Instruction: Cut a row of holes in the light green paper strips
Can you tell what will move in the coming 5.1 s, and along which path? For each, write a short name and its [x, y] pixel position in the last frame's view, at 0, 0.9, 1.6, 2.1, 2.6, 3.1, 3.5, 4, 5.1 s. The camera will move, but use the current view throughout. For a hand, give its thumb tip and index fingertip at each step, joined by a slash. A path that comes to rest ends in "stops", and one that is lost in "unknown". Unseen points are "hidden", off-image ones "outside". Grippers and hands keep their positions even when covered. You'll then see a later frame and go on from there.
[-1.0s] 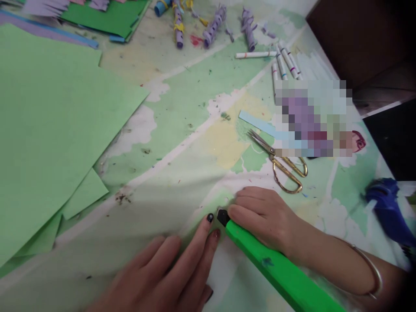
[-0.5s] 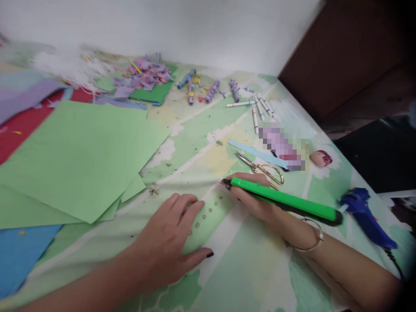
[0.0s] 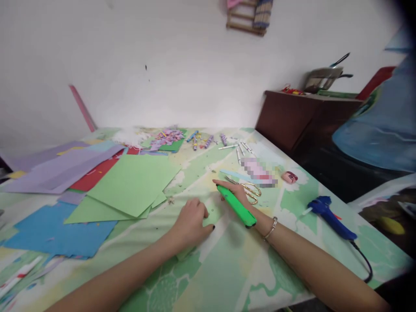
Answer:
green utility knife: [237, 205] [226, 222] [239, 271] stops
light green paper strip with drawn circles: [204, 224] [191, 222] [187, 238] [195, 246] [194, 249] [193, 252] [190, 255] [199, 248] [209, 250]
left hand: [212, 221]/[205, 215] [205, 202]/[203, 198] [199, 199]/[201, 202] [203, 207]/[206, 208] [202, 216]/[199, 215] [199, 221]/[197, 218] [205, 217]/[198, 217] [207, 214]/[210, 209] [208, 217]/[213, 209]
right hand: [220, 191]/[215, 182] [224, 197]/[211, 186] [199, 207]/[203, 201] [205, 218]/[206, 208] [203, 222]/[206, 215] [203, 224]/[205, 216] [204, 223]/[205, 219] [210, 216]/[212, 207] [211, 214]/[211, 196]

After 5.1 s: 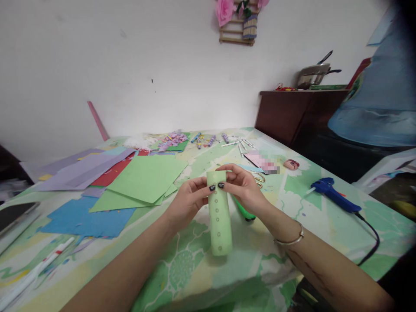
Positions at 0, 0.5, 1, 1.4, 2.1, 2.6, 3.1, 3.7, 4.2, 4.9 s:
light green paper strip with drawn circles: [220, 214] [205, 222] [204, 226] [205, 225] [222, 207] [219, 189] [219, 191] [218, 191] [223, 206] [223, 213]
left hand: [217, 186]/[221, 182] [213, 184]/[213, 185] [213, 184]/[213, 186] [212, 184]/[212, 186] [216, 187]/[213, 186] [216, 187]/[216, 185] [213, 187]/[214, 187] [214, 189]/[214, 187] [215, 187]/[214, 192] [216, 190]/[215, 192]
right hand: [220, 184]/[218, 172] [224, 184]/[215, 186] [221, 186]/[216, 189] [221, 185]/[216, 188] [221, 183]/[220, 185] [220, 184]/[222, 187] [221, 188]/[221, 191] stops

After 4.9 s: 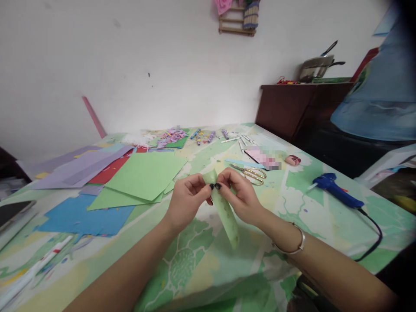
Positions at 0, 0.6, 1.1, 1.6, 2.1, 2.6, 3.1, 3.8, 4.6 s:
light green paper strip with drawn circles: [224, 211] [223, 212] [223, 207] [214, 207] [208, 213] [223, 213] [221, 211] [211, 208] [212, 200]
left hand: [217, 186]/[216, 189] [216, 189]/[215, 189] [213, 186]/[215, 186] [212, 183]/[210, 182] [208, 182]/[206, 184] [210, 179]/[213, 188] [205, 175]/[210, 181] [205, 176]/[208, 177] [212, 183]/[212, 181]
right hand: [220, 184]/[221, 189] [219, 185]/[219, 188] [232, 167]/[236, 165] [216, 183]/[212, 178] [212, 189]/[211, 181] [214, 190]/[211, 180] [214, 187]/[213, 178] [214, 189]/[215, 178] [215, 191]/[214, 182]

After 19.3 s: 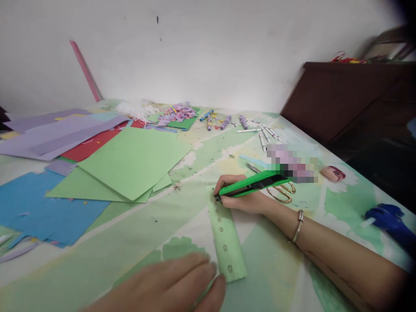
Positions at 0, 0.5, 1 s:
green utility knife: [255, 183] [266, 181] [269, 186]
light green paper strip with drawn circles: [226, 236] [230, 226] [229, 224]
left hand: [216, 292]/[231, 274] [223, 240]/[231, 231] [222, 233]/[230, 226]

